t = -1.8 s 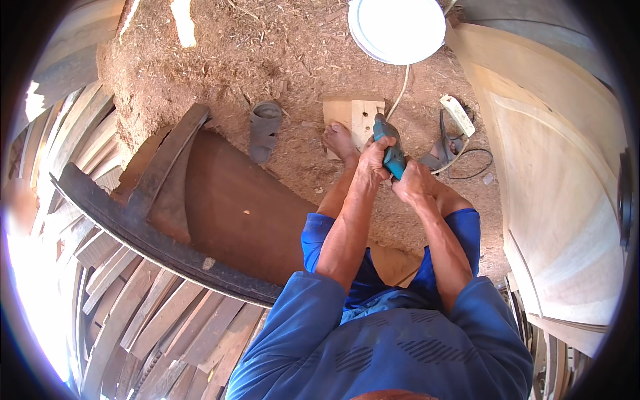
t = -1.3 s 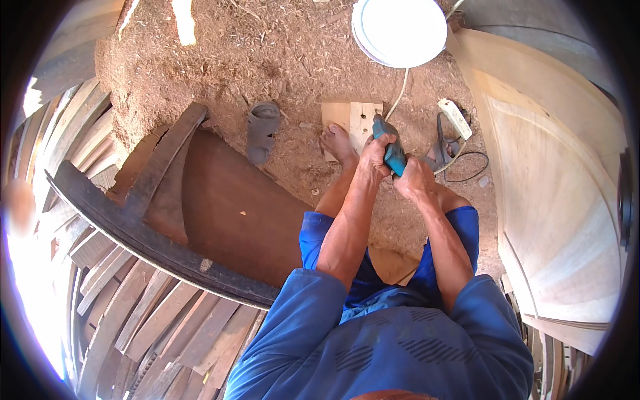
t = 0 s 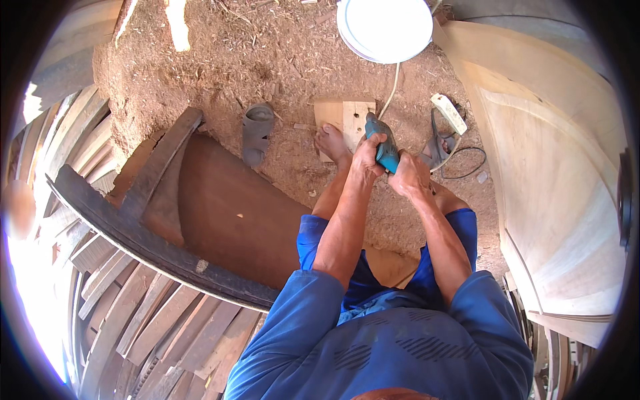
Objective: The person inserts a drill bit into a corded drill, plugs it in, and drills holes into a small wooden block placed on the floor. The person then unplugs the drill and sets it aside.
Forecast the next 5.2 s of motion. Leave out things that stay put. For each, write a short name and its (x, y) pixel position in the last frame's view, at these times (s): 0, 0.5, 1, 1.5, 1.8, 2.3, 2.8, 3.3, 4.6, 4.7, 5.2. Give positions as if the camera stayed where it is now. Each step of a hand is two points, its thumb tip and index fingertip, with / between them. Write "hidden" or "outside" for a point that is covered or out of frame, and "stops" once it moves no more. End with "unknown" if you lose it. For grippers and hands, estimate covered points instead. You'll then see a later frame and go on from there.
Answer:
teal corded drill: (383, 144) (383, 142) (382, 142) (380, 144) (382, 142) (383, 136) (384, 161) (278, 277) outside outside outside
left hand: (383, 136)/(384, 132) (385, 136)/(385, 130) (383, 133)/(385, 130) (378, 133)/(383, 131) (381, 132)/(386, 132) (376, 123)/(384, 122) (382, 154)/(388, 147) (261, 300)/(270, 237) outside/(117, 396) outside/(124, 397) outside
right hand: (395, 173)/(400, 162) (396, 173)/(401, 161) (396, 172)/(401, 159) (393, 174)/(398, 159) (395, 171)/(399, 158) (399, 158)/(401, 145) (406, 189)/(408, 166) (396, 260)/(402, 212) unknown

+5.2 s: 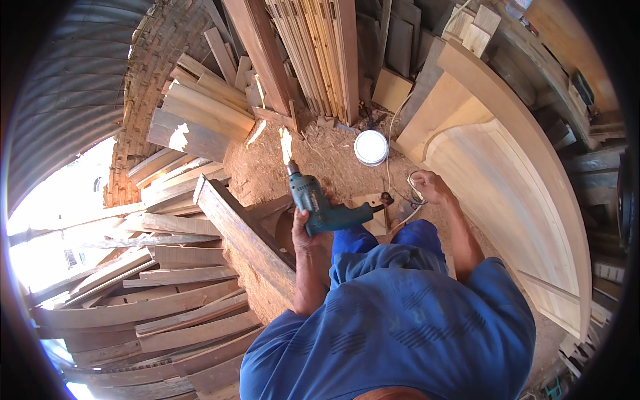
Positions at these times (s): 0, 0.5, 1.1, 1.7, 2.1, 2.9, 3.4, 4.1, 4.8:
teal corded drill: (317, 206) (348, 190) (304, 190) (319, 180) (328, 176) (322, 161) (332, 151) stops
left hand: (305, 213)/(317, 191) (338, 188)/(344, 176) (295, 189)/(305, 183) (315, 199)/(318, 198) (337, 232)/(333, 220) (332, 228)/(323, 221) (328, 226)/(319, 221) (325, 229)/(318, 223) (329, 235)/(320, 226)
right hand: (416, 184)/(413, 178) (370, 214)/(371, 197) (329, 208)/(334, 197) (339, 194)/(341, 189) (346, 189)/(349, 187) (335, 163)/(336, 163) (346, 151)/(346, 149) (378, 208)/(380, 204) (374, 213)/(375, 203)

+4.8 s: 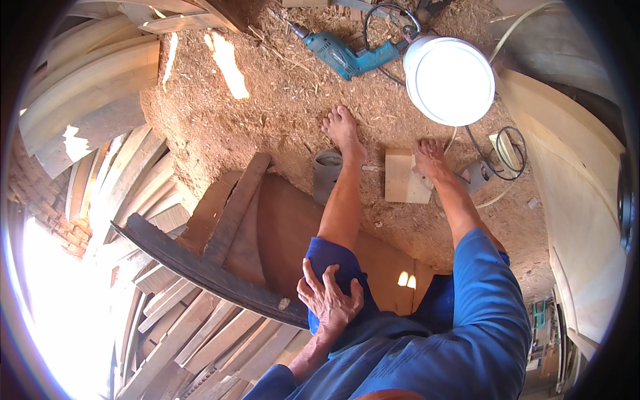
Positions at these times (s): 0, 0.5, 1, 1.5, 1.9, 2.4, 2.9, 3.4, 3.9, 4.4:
small wooden block with holes: (408, 177) (409, 183) (400, 221) (573, 40) hidden outside hidden hidden hidden hidden
left hand: (352, 285)/(335, 267) (350, 281)/(332, 264) (349, 267)/(332, 251) (354, 259)/(337, 244) (356, 262)/(339, 248) (354, 266)/(337, 251) (356, 267)/(336, 250) (354, 262)/(339, 241) (233, 262)/(207, 251) (278, 245)/(266, 231)
right hand: (418, 165)/(419, 143) (411, 170)/(410, 160) (432, 249)/(439, 241) unknown

